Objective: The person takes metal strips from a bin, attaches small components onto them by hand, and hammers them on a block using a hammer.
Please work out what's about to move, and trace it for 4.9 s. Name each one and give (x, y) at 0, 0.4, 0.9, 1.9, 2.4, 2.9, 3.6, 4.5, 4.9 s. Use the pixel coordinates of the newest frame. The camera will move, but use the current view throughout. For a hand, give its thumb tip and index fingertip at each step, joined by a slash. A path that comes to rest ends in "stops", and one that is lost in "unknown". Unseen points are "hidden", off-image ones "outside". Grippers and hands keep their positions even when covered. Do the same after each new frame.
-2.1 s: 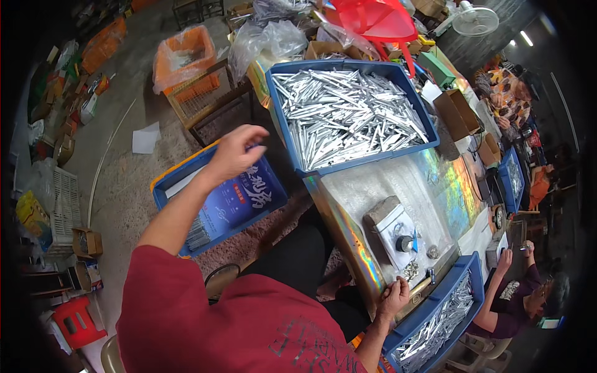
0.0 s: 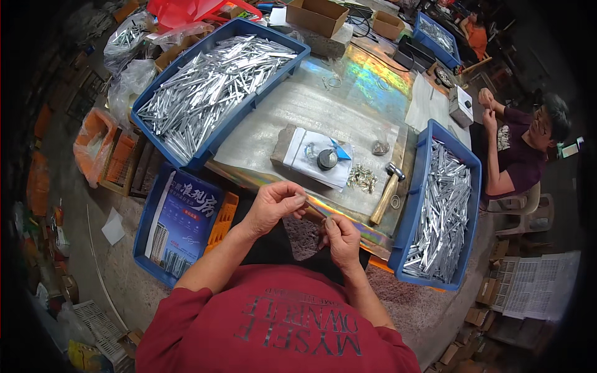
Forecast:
silver metal strip: (315, 208) (326, 219) (319, 212) (308, 196) (317, 191) (317, 192) (317, 197) (310, 145) (322, 140)
small brass component: hidden hidden hidden hidden (362, 202) (338, 210) (339, 211) hidden hidden
left hand: (301, 198)/(304, 196) (312, 218)/(312, 213) (309, 221)/(311, 214) (308, 214)/(311, 208) (320, 205)/(321, 202) (322, 197)/(322, 201) (325, 202)/(323, 202) (320, 152)/(320, 153) (329, 148)/(328, 146)
right hand: (328, 220)/(324, 222) (344, 221)/(339, 226) (365, 194)/(364, 193) (364, 193)/(365, 189) (356, 207)/(359, 195) (334, 215)/(338, 204) (334, 215)/(341, 205) (339, 217)/(340, 206) (341, 224)/(340, 215)

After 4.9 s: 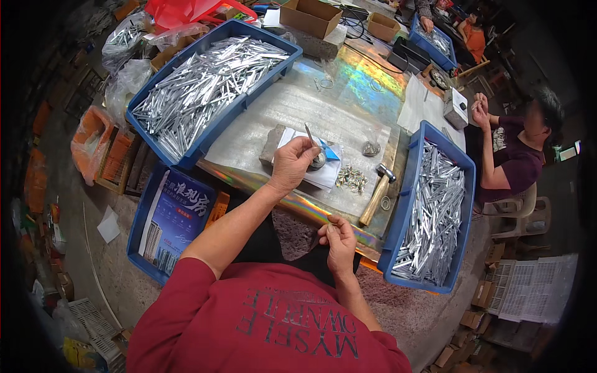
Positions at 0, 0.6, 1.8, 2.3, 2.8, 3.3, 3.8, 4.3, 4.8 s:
wooden-handled hammer: (379, 192) (379, 192) (379, 192) (382, 187) (382, 156) (420, 159) (380, 176) (382, 194) (378, 198)
silver metal strip: (312, 141) (322, 147) (326, 167) (330, 171) (328, 170) (329, 172) (329, 171) (314, 154) (319, 210)
left hand: (319, 149)/(318, 147) (323, 152)/(321, 149) (324, 158)/(324, 153) (329, 162)/(328, 156) (327, 161)/(325, 158) (327, 161)/(326, 158) (327, 162)/(326, 157) (314, 151)/(317, 150) (318, 209)/(318, 205)
right hand: (331, 225)/(329, 216) (336, 220)/(334, 212) (351, 190)/(360, 178) (371, 203)/(377, 193) (381, 198)/(399, 169) (396, 207)/(420, 175) (376, 197)/(389, 178) (373, 206)/(380, 199) (317, 218)/(324, 204)

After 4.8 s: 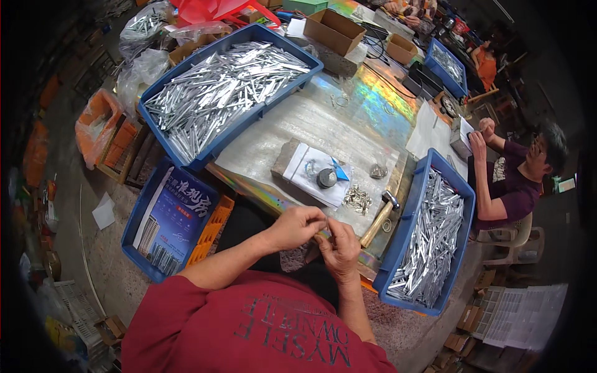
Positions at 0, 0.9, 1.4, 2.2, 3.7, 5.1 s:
silver metal strip: (325, 227) (273, 175) (267, 149) (263, 152) stops
silver metal strip: hidden hidden hidden hidden (314, 229) (310, 211)
left hand: (323, 225)/(323, 221) (276, 181)/(270, 181) (263, 159)/(256, 159) (207, 126)/(205, 124) (308, 228)/(310, 221) (306, 224)/(309, 223)
right hand: (322, 234)/(330, 221) (332, 225)/(328, 217) (332, 230)/(328, 227) (330, 236)/(325, 233) (330, 239)/(325, 239) (358, 206)/(360, 206)

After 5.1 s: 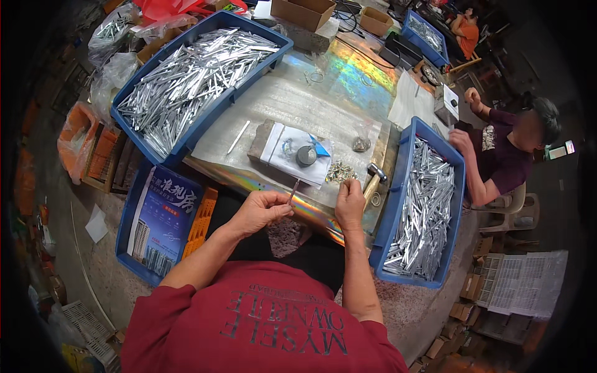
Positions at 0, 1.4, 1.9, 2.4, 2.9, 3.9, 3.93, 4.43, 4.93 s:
silver metal strip: (293, 193) (294, 190) (294, 191) (294, 191) (315, 191) (293, 183) (293, 183) (293, 190) (288, 186)
small brass component: hidden hidden hidden hidden (320, 208) (308, 206) stops
right hand: (343, 183)/(345, 183) (337, 185)/(340, 184) (342, 187)/(343, 186) (348, 189)/(347, 190) (326, 203)/(323, 209) (313, 208)/(306, 213) (312, 209)/(306, 213) (313, 208)/(306, 210) (311, 207)/(304, 209)

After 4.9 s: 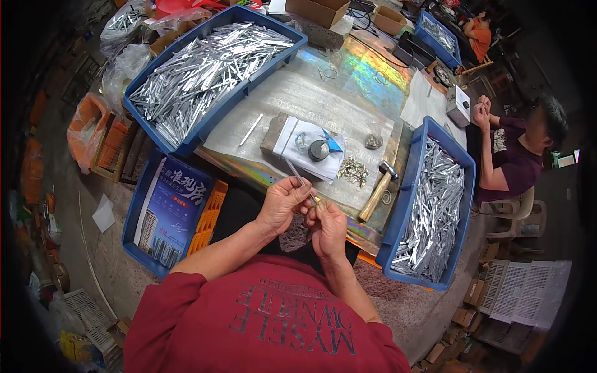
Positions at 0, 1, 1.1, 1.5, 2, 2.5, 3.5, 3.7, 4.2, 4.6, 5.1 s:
silver metal strip: (299, 180) (304, 183) (304, 184) (304, 182) (299, 178) (301, 179) (316, 130) (319, 132) (335, 143) (332, 150) (334, 159)
left hand: (307, 185)/(308, 185) (311, 191)/(314, 191) (311, 191)/(314, 191) (314, 192)/(314, 194) (307, 186)/(308, 187) (309, 187)/(310, 188) (323, 142)/(324, 140) (324, 142)/(324, 141) (331, 147)/(332, 143) stops
right hand: (322, 202)/(314, 203) (321, 204)/(316, 208) (321, 204)/(316, 208) (321, 203)/(317, 209) (322, 202)/(316, 207) (321, 201)/(316, 206) (325, 209)/(318, 207) (326, 208)/(319, 207) (344, 141)/(346, 135) (335, 151)/(336, 145) (333, 186)/(339, 164)

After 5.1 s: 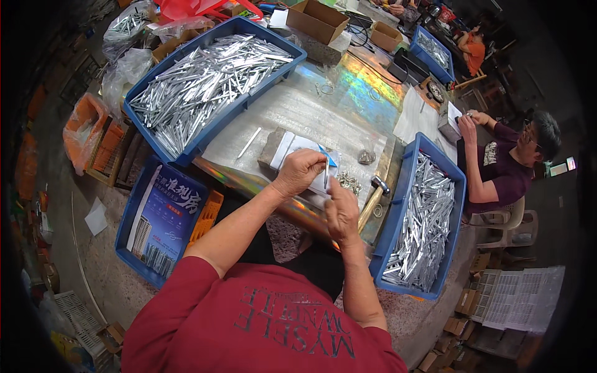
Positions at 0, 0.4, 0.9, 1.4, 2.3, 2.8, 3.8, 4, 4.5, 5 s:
wooden-handled hammer: (372, 203) (371, 203) (351, 187) (369, 175) (376, 201) (370, 205) (366, 210) stops
silver metal strip: (327, 173) (327, 175) (328, 176) (330, 177) (327, 174) (308, 159) (319, 222) (319, 220) (252, 140) (251, 139)
left hand: (324, 163)/(324, 158) (325, 165)/(325, 159) (326, 166)/(325, 162) (326, 170)/(324, 166) (326, 166)/(323, 162) (313, 157)/(314, 158) (314, 225)/(313, 217) (311, 223)/(311, 215) (245, 150)/(239, 151) (244, 141)/(235, 142)
right hand: (326, 199)/(333, 178) (368, 208)/(381, 201) (346, 212)/(360, 185) (368, 206)/(379, 177) (376, 206)/(384, 195) (365, 216)/(377, 208) (336, 215)/(329, 217) (346, 209)/(330, 214) (330, 213)/(326, 207) (326, 219)/(322, 217)

